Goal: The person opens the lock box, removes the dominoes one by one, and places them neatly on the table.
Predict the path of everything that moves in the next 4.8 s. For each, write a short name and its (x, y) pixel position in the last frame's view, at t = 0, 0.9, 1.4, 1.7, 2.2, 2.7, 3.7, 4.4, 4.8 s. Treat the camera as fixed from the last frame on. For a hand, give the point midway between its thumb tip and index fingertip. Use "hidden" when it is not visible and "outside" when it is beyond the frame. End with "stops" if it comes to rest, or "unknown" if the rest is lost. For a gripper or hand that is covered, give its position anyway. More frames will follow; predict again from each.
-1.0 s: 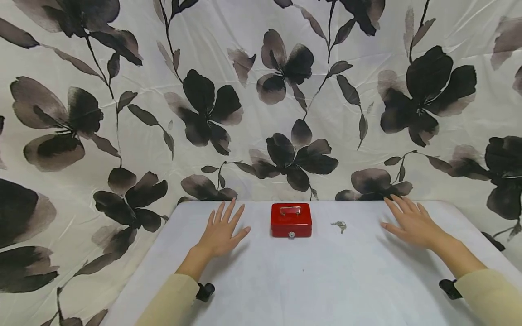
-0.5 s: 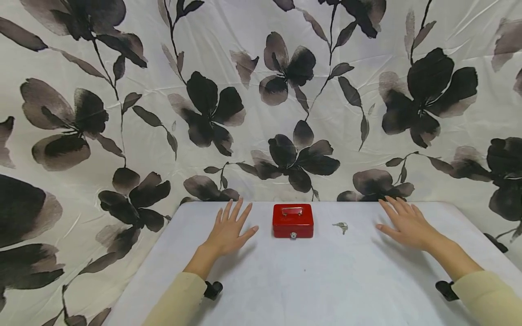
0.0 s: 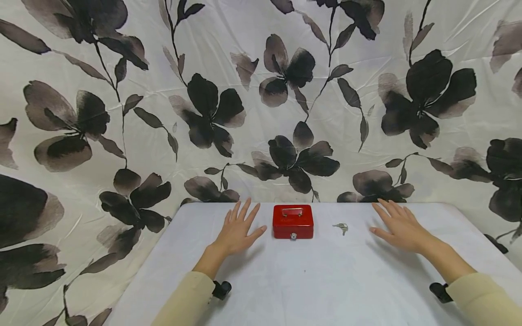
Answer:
left hand: (255, 215) (264, 220) (268, 221) (269, 220) (271, 220) stops
right hand: (361, 215) (348, 219) (344, 219) (341, 220) (337, 223) (335, 225) stops

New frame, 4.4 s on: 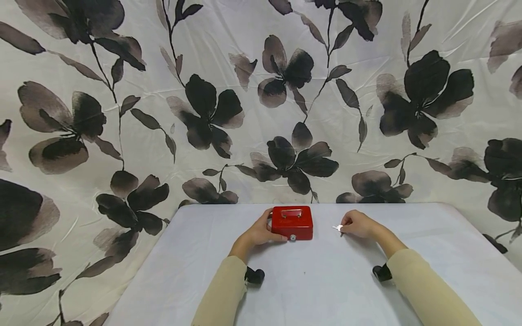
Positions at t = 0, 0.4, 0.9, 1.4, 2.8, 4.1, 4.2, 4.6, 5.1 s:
small silver keys on a ring: (340, 228) (340, 230) (341, 231) (339, 228) (324, 233) (305, 240) (305, 240) (302, 238) (300, 236)
right hand: (333, 228) (333, 229) (333, 231) (330, 228) (315, 232) (297, 239) (296, 239) (295, 237) (293, 235)

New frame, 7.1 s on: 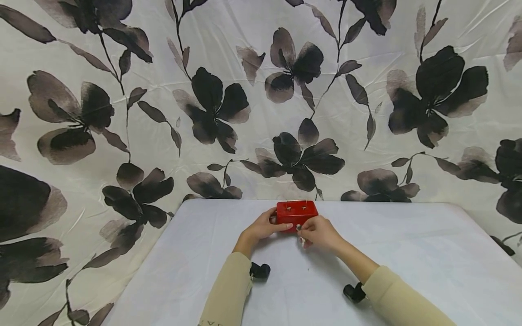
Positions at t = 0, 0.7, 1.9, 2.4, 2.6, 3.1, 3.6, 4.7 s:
right hand: (291, 233) (292, 231) (291, 234) (291, 235) (291, 235) (291, 235) (294, 234) (313, 226)

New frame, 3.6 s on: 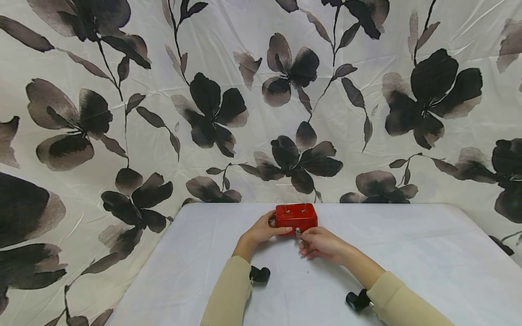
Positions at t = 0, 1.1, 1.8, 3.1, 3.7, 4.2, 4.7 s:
right hand: (293, 236) (312, 228) (309, 220) (300, 216) stops

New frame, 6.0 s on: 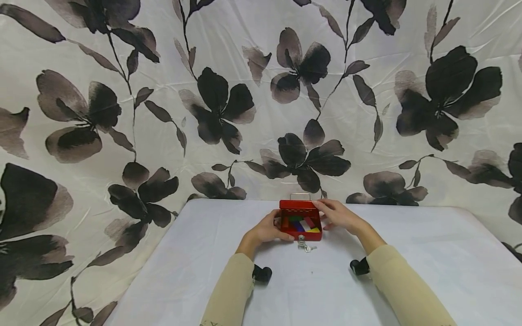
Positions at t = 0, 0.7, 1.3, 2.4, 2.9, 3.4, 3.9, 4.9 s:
right hand: (305, 201) (306, 197) (307, 192) (309, 192) (308, 194) (308, 207) (307, 215) (299, 222)

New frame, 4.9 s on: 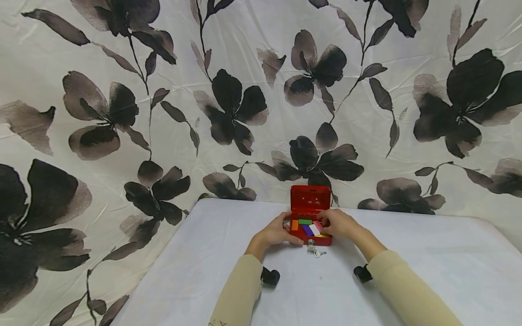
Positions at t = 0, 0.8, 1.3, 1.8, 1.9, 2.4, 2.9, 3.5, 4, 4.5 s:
pink domino: (319, 225) (318, 225) (317, 226) (318, 221) (319, 219) (325, 218) (337, 217) (343, 221) stops
right hand: (309, 225) (309, 229) (308, 229) (309, 222) (309, 221) (315, 218) (326, 219) (333, 222) stops

